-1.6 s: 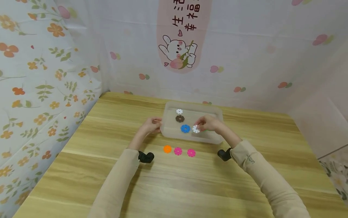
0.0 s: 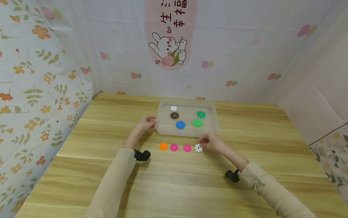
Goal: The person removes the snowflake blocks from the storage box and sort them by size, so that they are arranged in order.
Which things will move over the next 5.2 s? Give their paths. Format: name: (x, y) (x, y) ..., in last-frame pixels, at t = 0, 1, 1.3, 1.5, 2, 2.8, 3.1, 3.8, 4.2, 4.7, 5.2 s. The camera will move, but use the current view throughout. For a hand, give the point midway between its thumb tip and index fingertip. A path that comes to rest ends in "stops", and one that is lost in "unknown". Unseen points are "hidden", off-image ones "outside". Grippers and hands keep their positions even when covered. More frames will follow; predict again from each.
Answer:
right hand: (202, 145) (199, 132) (194, 125) (192, 121) (185, 115) (183, 110) (181, 108) (179, 108) stops

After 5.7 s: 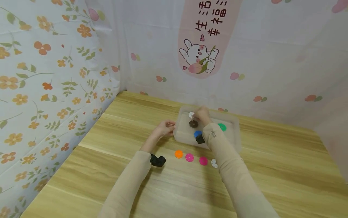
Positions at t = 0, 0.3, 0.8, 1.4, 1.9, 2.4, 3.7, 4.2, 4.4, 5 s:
small white snowflake block: (191, 115) (193, 115) (200, 117) (207, 122) (216, 131) (223, 139) (231, 164) stops
right hand: (196, 116) (197, 115) (203, 116) (210, 120) (219, 129) (227, 137) (238, 165) (233, 156) (231, 153) (225, 146)

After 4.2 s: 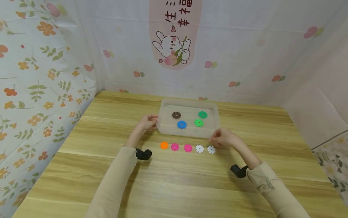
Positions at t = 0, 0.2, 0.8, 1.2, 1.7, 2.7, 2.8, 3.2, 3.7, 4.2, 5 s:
large blue snowflake block: (182, 125) (182, 125) (182, 125) (182, 125) (182, 125) (181, 125) (182, 125) (181, 125) (181, 124) (181, 122) (174, 126)
right hand: (213, 142) (211, 139) (205, 133) (199, 127) (193, 123) (185, 125) stops

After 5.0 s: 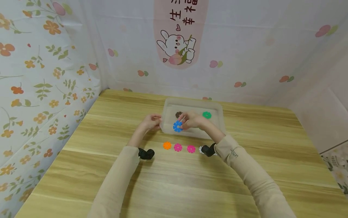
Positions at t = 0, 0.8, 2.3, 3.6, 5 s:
large blue snowflake block: (178, 127) (170, 154) (170, 160) stops
right hand: (181, 126) (171, 152) (175, 146) (184, 119) unknown

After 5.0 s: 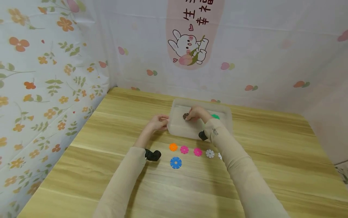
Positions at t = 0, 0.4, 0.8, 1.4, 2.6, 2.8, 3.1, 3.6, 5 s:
large brown snowflake block: hidden (187, 117) (187, 116) (189, 119) (196, 125) (196, 127) (195, 131) (193, 140) (192, 164)

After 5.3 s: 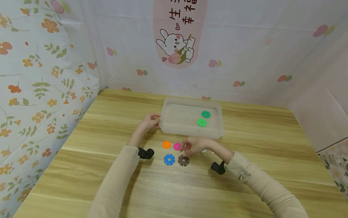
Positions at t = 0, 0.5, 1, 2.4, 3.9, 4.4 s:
right hand: (185, 155) (186, 143) (193, 125) (205, 123) (204, 124) (203, 128)

